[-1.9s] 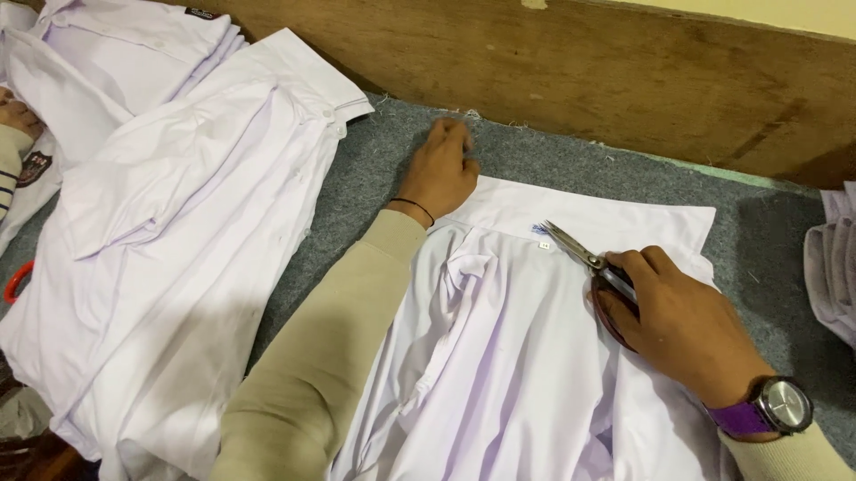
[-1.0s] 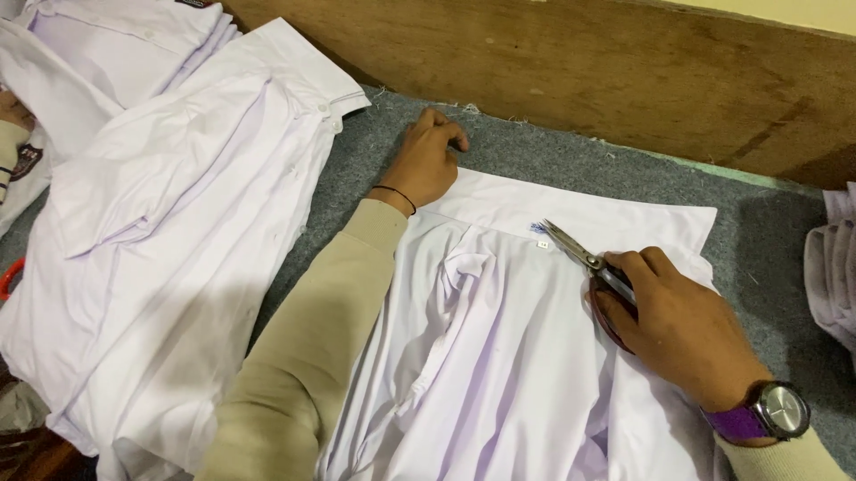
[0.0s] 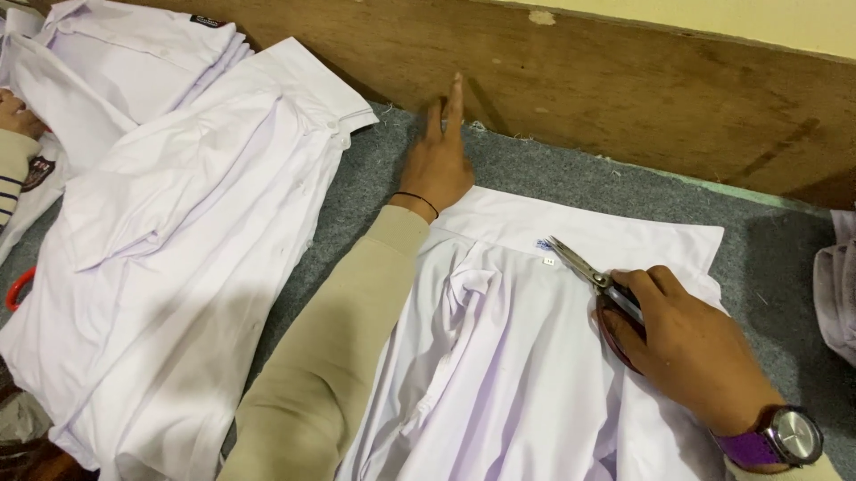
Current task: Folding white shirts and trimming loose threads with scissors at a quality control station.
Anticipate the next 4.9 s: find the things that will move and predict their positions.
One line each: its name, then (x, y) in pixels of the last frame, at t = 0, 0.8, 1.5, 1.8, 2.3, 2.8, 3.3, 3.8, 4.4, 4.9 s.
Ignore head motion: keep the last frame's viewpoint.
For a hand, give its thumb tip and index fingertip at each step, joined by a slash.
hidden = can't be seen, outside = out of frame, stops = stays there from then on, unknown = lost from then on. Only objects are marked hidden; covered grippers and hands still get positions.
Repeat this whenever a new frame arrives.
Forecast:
scissors with dark red handles: (611, 290) (610, 291) (612, 293) (613, 295) (613, 295) (612, 296) (611, 305) (749, 281) (746, 270) (746, 270)
left hand: (459, 163)/(463, 82) (463, 163)/(473, 84) (464, 165)/(475, 101) (461, 162)/(472, 133) (466, 162)/(474, 123) (465, 158)/(465, 104) (419, 185)/(419, 158) (377, 207)/(408, 188) (421, 210)/(416, 199) (431, 207)/(441, 193)
right hand: (603, 319)/(612, 282) (601, 318)/(613, 283) (602, 316)/(611, 284) (601, 316)/(611, 285) (602, 317)/(613, 286) (601, 317)/(612, 284) (605, 317)/(616, 281) (742, 288)/(766, 264) (701, 285)/(721, 256) (727, 272)/(760, 259)

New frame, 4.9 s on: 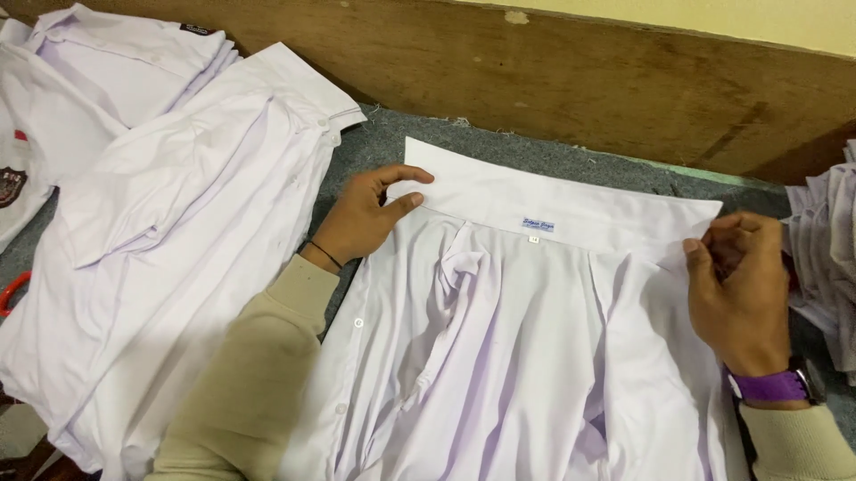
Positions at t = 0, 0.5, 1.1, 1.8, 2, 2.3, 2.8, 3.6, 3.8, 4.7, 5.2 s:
left hand: (421, 195)/(430, 182) (406, 194)/(412, 177) (416, 205)/(429, 183) (415, 199)/(420, 177) (410, 198)/(415, 179) (409, 195)/(414, 180) (408, 187)/(413, 188) (376, 228)/(404, 226) (404, 254)/(447, 214) (514, 243)/(499, 241) (461, 211)/(436, 210)
right hand: (695, 241)/(722, 226) (727, 238)/(718, 240) (672, 253)/(666, 231) (686, 253)/(688, 228) (681, 252)/(686, 235) (686, 250)/(691, 238) (694, 249)/(698, 242) (674, 296)/(679, 291) (660, 310)/(648, 273) (551, 256)/(557, 246) (587, 244)/(611, 249)

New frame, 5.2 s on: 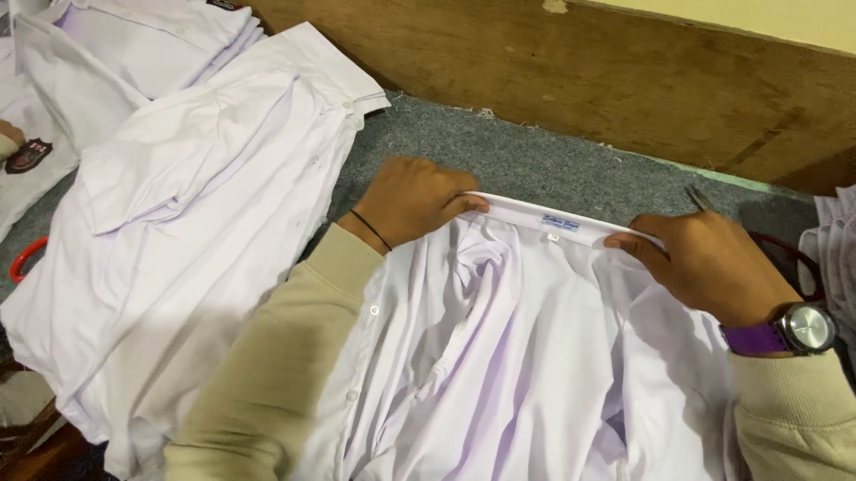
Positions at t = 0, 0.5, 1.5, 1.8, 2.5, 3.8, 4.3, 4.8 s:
left hand: (487, 203)/(460, 200) (448, 194)/(444, 192) (435, 184)/(439, 180) (434, 186)/(438, 174) (433, 183)/(439, 166) (438, 183)/(444, 164) (433, 182)/(445, 158) (431, 179)/(435, 155)
right hand: (614, 244)/(637, 250) (630, 251)/(668, 259) (627, 247)/(666, 250) (627, 247)/(665, 250) (627, 247)/(666, 253) (629, 250)/(660, 251) stops

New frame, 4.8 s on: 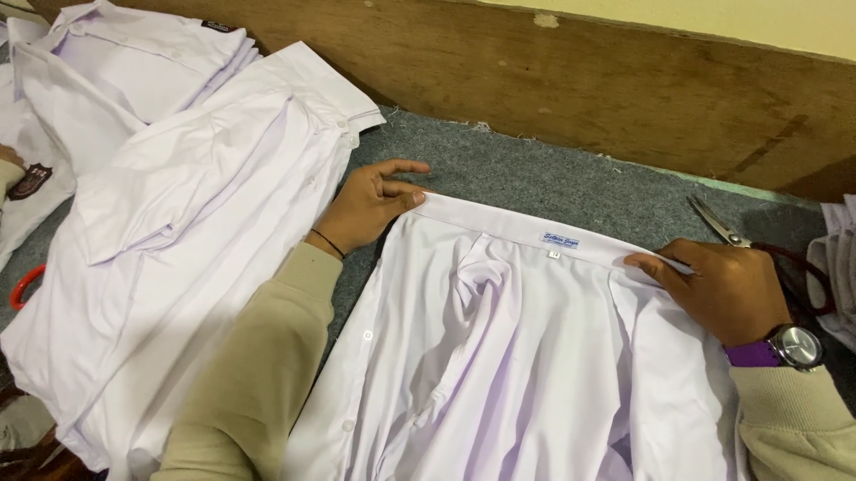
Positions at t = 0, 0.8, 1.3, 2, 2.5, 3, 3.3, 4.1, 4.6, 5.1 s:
left hand: (424, 196)/(429, 171) (430, 204)/(433, 187) (426, 201)/(429, 188) (445, 225)/(445, 212) (448, 249)/(474, 224) (488, 266)/(514, 236) (482, 253)/(495, 248) (499, 273)/(502, 276) (492, 284)/(505, 262) (432, 247)/(445, 239)
right hand: (633, 263)/(666, 265) (697, 276)/(689, 278) (696, 269)/(693, 282) (673, 292)/(687, 289) (612, 307)/(609, 253) (577, 301)/(558, 250) (586, 296)/(562, 256) (562, 292)/(555, 278) (573, 293)/(558, 271) (663, 302)/(660, 291)

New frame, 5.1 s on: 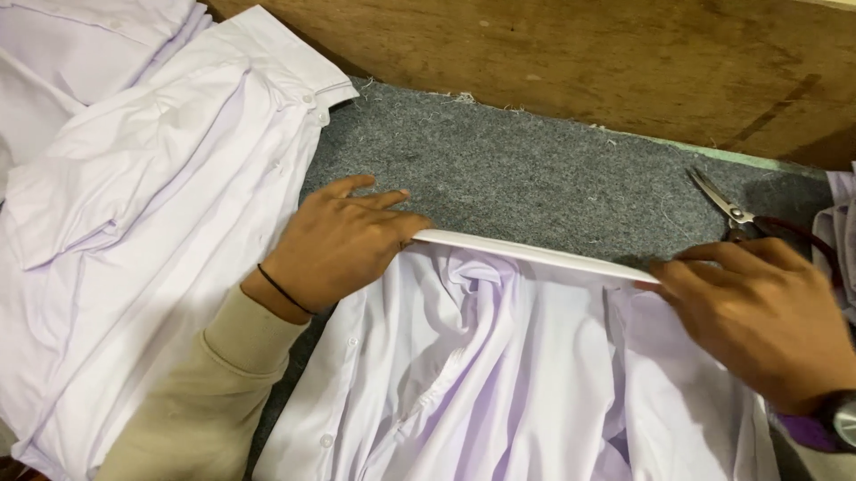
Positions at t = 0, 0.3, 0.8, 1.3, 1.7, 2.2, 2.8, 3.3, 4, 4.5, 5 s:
white shirt with blue collar label: (524, 358) (529, 354) (533, 357) (533, 345) stops
left hand: (411, 233)/(426, 224) (399, 220)/(411, 223) (390, 198)/(396, 214) (392, 205)/(403, 193) (390, 201)/(400, 188) (392, 198)/(400, 185) (393, 191)/(401, 189) (391, 191)/(397, 187) (399, 201)/(401, 192) (399, 206)/(404, 190) (397, 202)/(407, 186)
right hand: (661, 284)/(658, 272) (696, 282)/(697, 276) (746, 262)/(734, 270) (731, 265)/(732, 259) (723, 263)/(727, 251) (761, 252)/(737, 263) (745, 256)/(743, 251) (749, 253)/(751, 249) (735, 259)/(751, 243) (727, 258)/(738, 248) (752, 253)/(750, 264)

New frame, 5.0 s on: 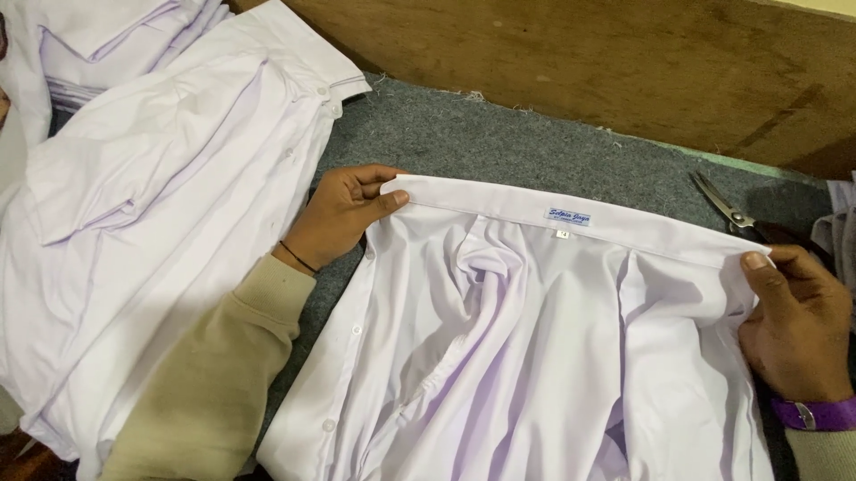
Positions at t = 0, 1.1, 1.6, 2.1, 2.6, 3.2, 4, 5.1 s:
white shirt with blue collar label: (534, 339) (530, 350) (531, 359) (533, 365) stops
left hand: (405, 194)/(415, 179) (411, 221)/(421, 219) (439, 272)/(484, 232) (533, 268)/(539, 261) (539, 268)/(548, 253) (528, 268)/(543, 234) (520, 279)/(525, 253) (521, 278)/(526, 250)
right hand: (751, 256)/(749, 267) (706, 298)/(718, 286) (653, 331)/(629, 271) (573, 280)/(560, 259) (575, 284)/(565, 261) (571, 289)/(567, 260) stops

